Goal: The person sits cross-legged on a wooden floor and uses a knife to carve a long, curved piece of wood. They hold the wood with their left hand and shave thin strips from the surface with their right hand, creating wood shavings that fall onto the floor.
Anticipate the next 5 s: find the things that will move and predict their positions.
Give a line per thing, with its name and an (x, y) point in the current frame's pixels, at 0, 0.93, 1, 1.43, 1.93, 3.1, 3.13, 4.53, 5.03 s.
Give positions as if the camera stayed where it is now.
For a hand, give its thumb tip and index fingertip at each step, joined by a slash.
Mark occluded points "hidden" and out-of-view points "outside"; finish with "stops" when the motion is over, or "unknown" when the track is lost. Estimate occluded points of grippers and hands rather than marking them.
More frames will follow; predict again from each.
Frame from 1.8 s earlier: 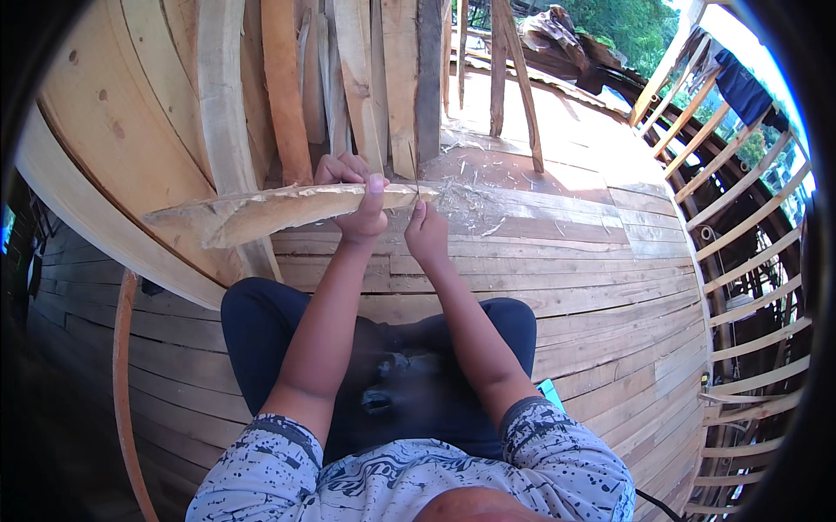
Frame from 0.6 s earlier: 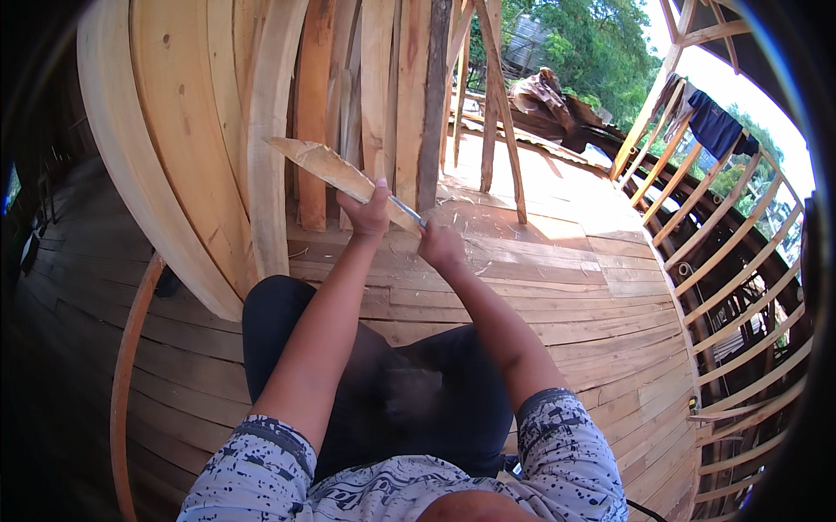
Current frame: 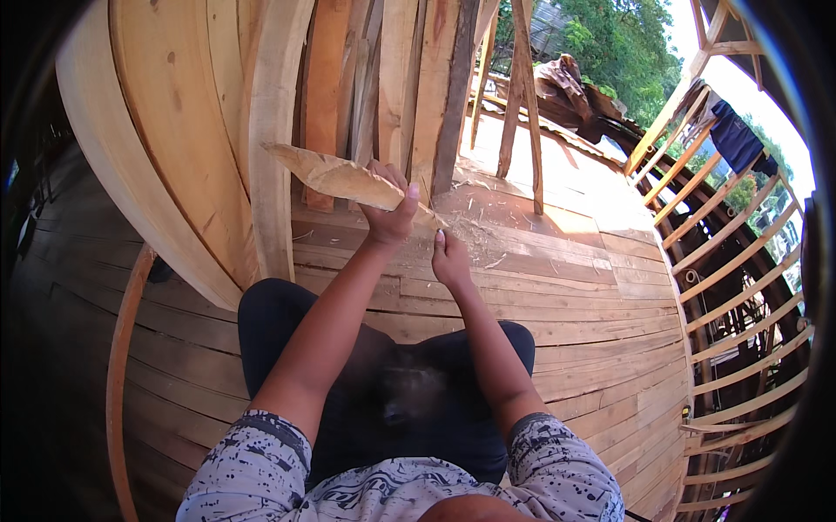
long curved piece of wood: (366, 187) (384, 202) (388, 202) (393, 206) (399, 205) (416, 209) (414, 211) (448, 200) (442, 196)
carving knife: (440, 228) (409, 216) (429, 214) (426, 212) (437, 213) (439, 215) (435, 217) (447, 208) (450, 207)
left hand: (421, 186)/(396, 184) (367, 182)/(365, 186) (373, 185)/(369, 186) (373, 189)/(372, 191) (382, 190)/(373, 187) (419, 192)/(403, 191) (416, 194)/(400, 193) (457, 181)/(433, 179) (448, 170)/(426, 167)
right hand: (441, 233)/(441, 242) (423, 224)/(426, 238) (429, 223)/(431, 238) (424, 224)/(429, 237) (438, 225)/(439, 233) (444, 224)/(437, 242) (442, 226)/(435, 244) (451, 223)/(443, 238) (454, 222)/(446, 237)

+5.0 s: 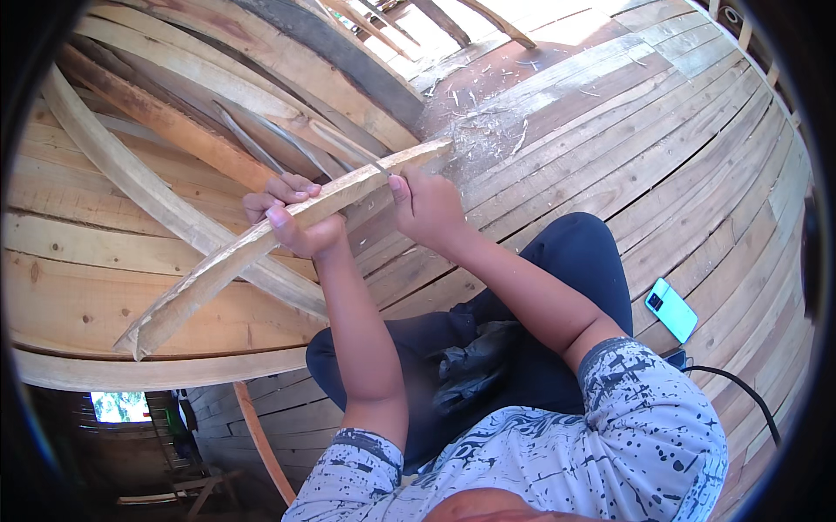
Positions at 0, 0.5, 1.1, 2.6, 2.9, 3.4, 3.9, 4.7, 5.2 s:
long curved piece of wood: (308, 213) (304, 219) (300, 216) (299, 217) (290, 197) (253, 164) (267, 102) (265, 90) (280, 103)
carving knife: (379, 166) (386, 171) (390, 166) (391, 166) (397, 151) (408, 126) (406, 117) stops
left hand: (270, 204)/(276, 202) (262, 211)/(270, 208) (273, 204)/(276, 199) (264, 199)/(256, 213) (256, 171)/(247, 184) (254, 123)/(238, 144) (264, 65)/(249, 70) (246, 50)/(224, 52) (262, 67)/(249, 64)
right hand: (392, 179)/(408, 191) (392, 185)/(407, 188) (397, 181)/(415, 194) (398, 177)/(412, 197) (411, 159)/(424, 167) (405, 133)/(418, 150) (407, 118)/(419, 138) (392, 112)/(408, 124) (401, 121)/(420, 126)

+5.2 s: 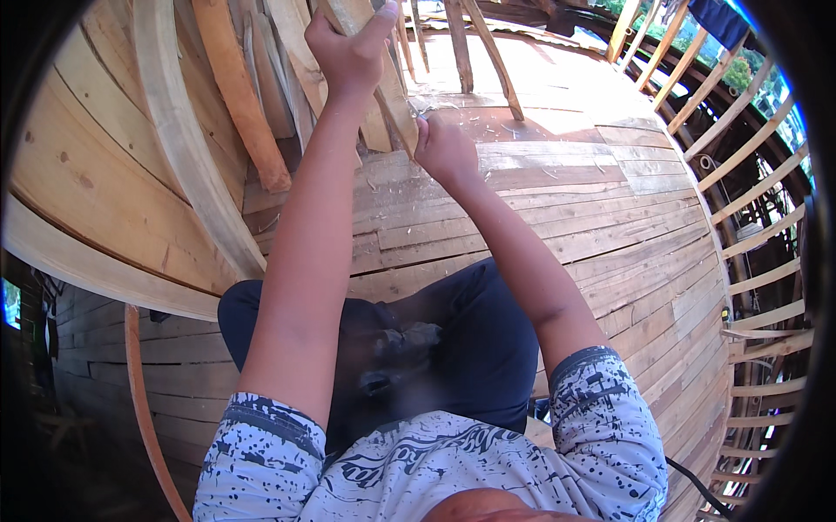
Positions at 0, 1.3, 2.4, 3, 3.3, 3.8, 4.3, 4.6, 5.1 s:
long curved piece of wood: (368, 46) (298, 87) (306, 182) (311, 171) (314, 167) (317, 165) (310, 166) (318, 164) (320, 163)
carving knife: (422, 116) hidden (357, 176) (391, 160) (366, 162) (366, 154) (364, 156) (374, 151) (395, 143)
left hand: (386, 10)/outside (299, 45)/(281, 52) (277, 171)/(265, 173) (252, 163)/(243, 164) (245, 166)/(240, 164) (255, 171)/(246, 159) (245, 169)/(239, 159) (272, 163)/(260, 157) (267, 163)/(258, 156)
right hand: (422, 121)/(429, 133) (395, 141)/(399, 159) (371, 184)/(383, 191) (407, 167)/(402, 181) (377, 168)/(379, 195) (373, 162)/(392, 195) (370, 165)/(388, 198) (374, 161)/(390, 195) (401, 144)/(412, 182)

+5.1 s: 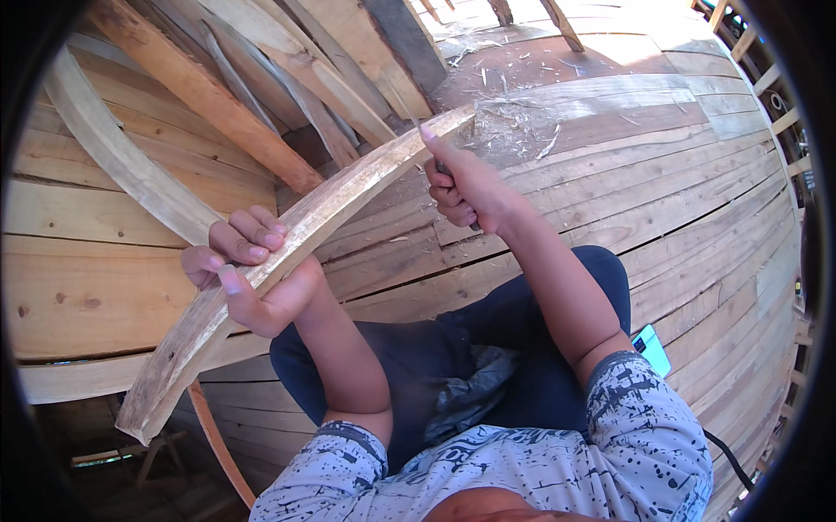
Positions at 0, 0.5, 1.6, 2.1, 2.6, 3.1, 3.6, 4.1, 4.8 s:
long curved piece of wood: (303, 230) (294, 221) (305, 217) (309, 218) (303, 219) (310, 214) (310, 217) (316, 212) (329, 203)
carving knife: (422, 130) (542, 91) (420, 128) (433, 129) (437, 132) (435, 134) (447, 134) (426, 135) (436, 135)
left hand: (226, 274)/(216, 257) (207, 261)/(218, 258) (208, 256)/(224, 262) (215, 266)/(228, 270) (213, 262)/(228, 265) (213, 263)/(228, 264) (217, 265)/(229, 268) (240, 246)/(246, 252) (265, 236)/(260, 239)
right hand: (431, 130)/(458, 180) (542, 103)/(546, 106) (426, 133)/(435, 171) (441, 134)/(448, 174) (441, 140)/(446, 173) (434, 141)/(440, 171) (443, 144)/(442, 171) (432, 141)/(438, 173) (442, 141)/(448, 171)

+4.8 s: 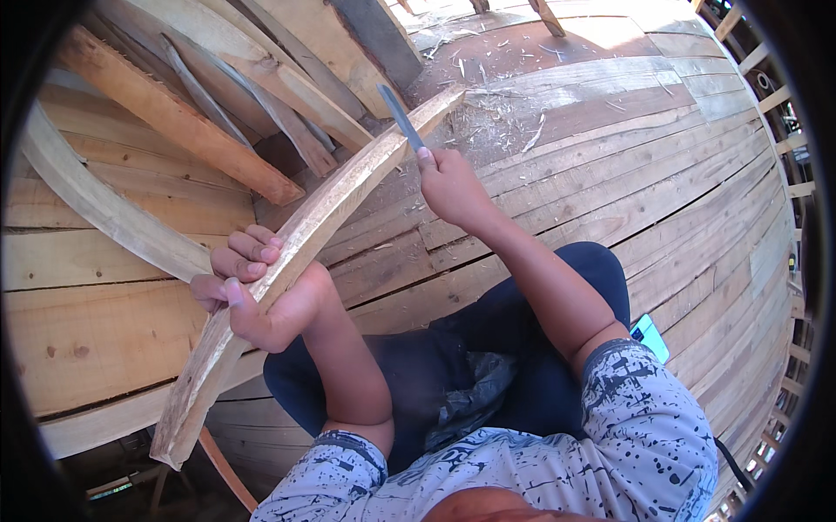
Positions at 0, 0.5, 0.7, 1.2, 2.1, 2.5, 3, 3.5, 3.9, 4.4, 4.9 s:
long curved piece of wood: (303, 235) (295, 243) stops
carving knife: (414, 140) (378, 154) (428, 128) (417, 134) (417, 132) (396, 148) (412, 133) (400, 141) (374, 164) (407, 136) (380, 163)
left hand: (238, 280)/(234, 281) (225, 285)/(224, 282) (228, 282)/(223, 280) (220, 288)/(219, 285) (226, 287)/(224, 287) (223, 295)/(223, 291) (234, 290)/(221, 285) (231, 290)/(222, 288) (231, 292)/(224, 289) (235, 290)/(222, 289) (229, 288)/(219, 287)
right hand: (421, 147)/(429, 178) (386, 162)/(403, 200) (421, 138)/(425, 170) (414, 144)/(424, 180) (426, 143)/(429, 173) (402, 156)/(409, 191) (418, 139)/(426, 175) (409, 148)/(419, 187) (391, 159)/(407, 201) (413, 147)/(423, 184) (392, 183)/(406, 188)

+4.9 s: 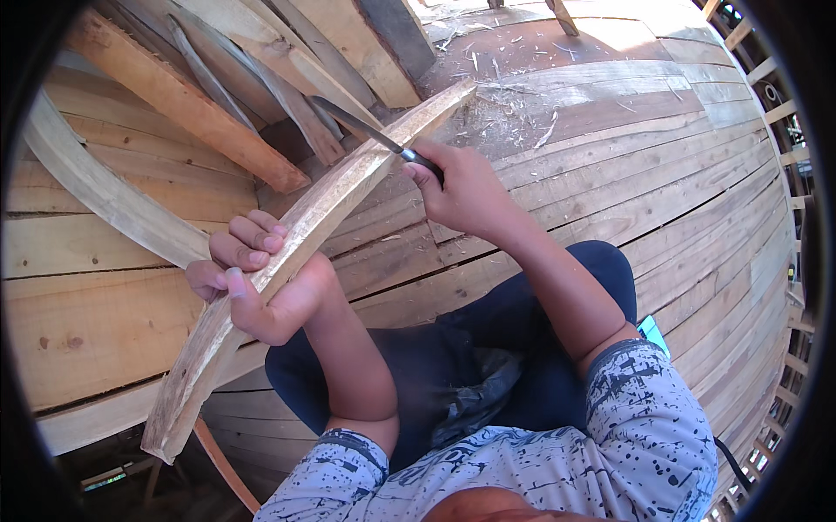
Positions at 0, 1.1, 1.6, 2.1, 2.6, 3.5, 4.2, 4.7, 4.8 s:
long curved piece of wood: (304, 231) (315, 234) (290, 280) (329, 337) (372, 217) (594, 244) (593, 157) (430, 180) (420, 184)
carving knife: (396, 149) (387, 159) (438, 143) (454, 157) (466, 113) (474, 123) (532, 114) (478, 132) (471, 137)
left hand: (234, 275)/(223, 274) (258, 273)/(230, 276) (371, 318)/(209, 236) outside/(177, 500) (180, 406)/(227, 404) (248, 471)/(305, 480) (403, 282)/(441, 347) (361, 288)/(332, 218) (367, 292)/(340, 223)
right hand: (408, 169)/(421, 175) (427, 146)/(431, 182) (415, 159)/(402, 214) (420, 170)/(453, 217) (454, 123)/(450, 162) (517, 138)/(503, 165) (532, 103)/(509, 144) (447, 146)/(479, 171) (438, 153)/(470, 176)

